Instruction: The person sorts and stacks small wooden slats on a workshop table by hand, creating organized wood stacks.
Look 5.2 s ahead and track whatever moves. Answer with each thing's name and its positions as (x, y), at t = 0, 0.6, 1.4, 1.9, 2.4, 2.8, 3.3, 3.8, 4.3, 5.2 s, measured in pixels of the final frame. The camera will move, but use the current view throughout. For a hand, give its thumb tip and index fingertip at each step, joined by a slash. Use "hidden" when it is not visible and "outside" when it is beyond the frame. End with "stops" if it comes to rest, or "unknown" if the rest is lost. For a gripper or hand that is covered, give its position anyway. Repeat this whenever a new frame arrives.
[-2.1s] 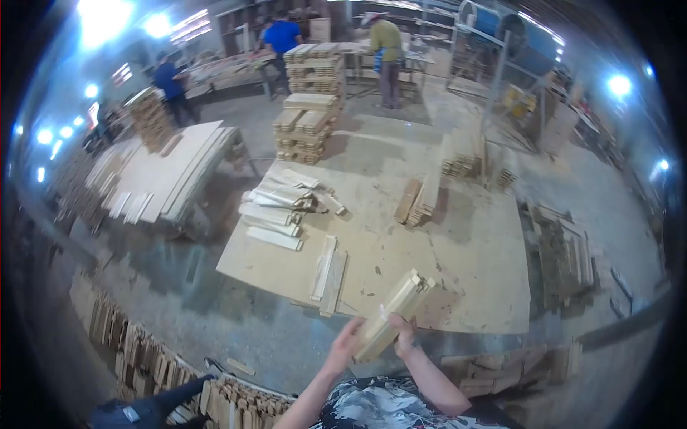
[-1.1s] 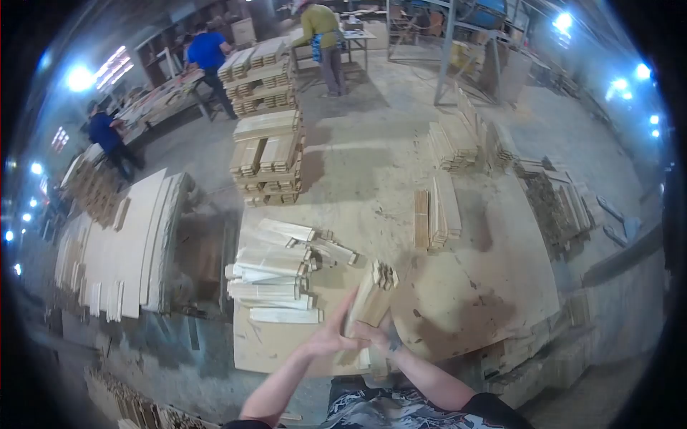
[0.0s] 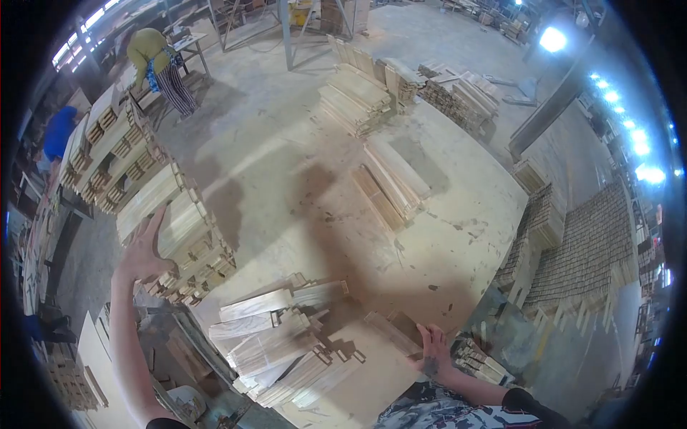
pale wooden slat: (391, 334) (391, 334) (404, 290) (406, 293) stops
bunch of brown and tan slats: (389, 184) (389, 184) (389, 184) (389, 184) (389, 184) (389, 184) (384, 169) (355, 186) (372, 178) (377, 191)
left hand: (168, 268)/(161, 204) (295, 289)/(276, 252) (447, 288)/(446, 292) (436, 229)/(416, 230) (399, 187)/(373, 180) (391, 198)/(371, 193) (404, 177)/(383, 167) (387, 196)/(359, 192) (397, 192)/(377, 179) (397, 216)/(375, 224)
right hand: (411, 358)/(420, 327) (441, 311)/(443, 270) (472, 280)/(461, 251) (487, 234)/(480, 226) (491, 201)/(484, 198) (489, 191)/(482, 187) (488, 202)/(480, 197) (487, 204)/(481, 200) (488, 205)/(480, 202) (412, 201)/(396, 194)

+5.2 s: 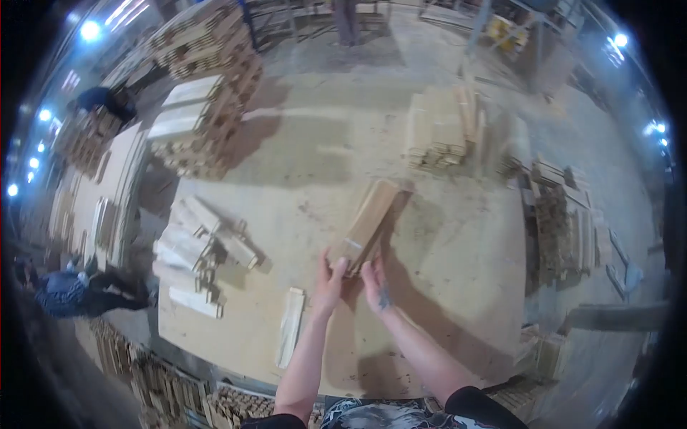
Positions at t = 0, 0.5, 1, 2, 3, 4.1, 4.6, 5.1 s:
bunch of brown and tan slats: (365, 225) (359, 197) (336, 195) (252, 204) (243, 218) (197, 279) (196, 300) (193, 295)
short light wooden slat: (238, 249) (238, 249) (238, 249) (238, 249) (238, 249) (238, 249) (300, 233) (230, 204)
left hand: (342, 260)/(328, 248) (347, 225)/(334, 218) (333, 228)/(318, 229) (203, 312)/(207, 304) (241, 249)/(239, 243) (187, 289)/(196, 299) (183, 307)/(177, 311) (187, 308)/(172, 309)
right hand: (365, 263)/(373, 243) (369, 223)/(375, 211) (353, 212)/(354, 207) (227, 203)/(248, 198) (231, 244)/(248, 223) (254, 253)/(255, 226) (331, 258)/(331, 230) (260, 228)/(260, 203)

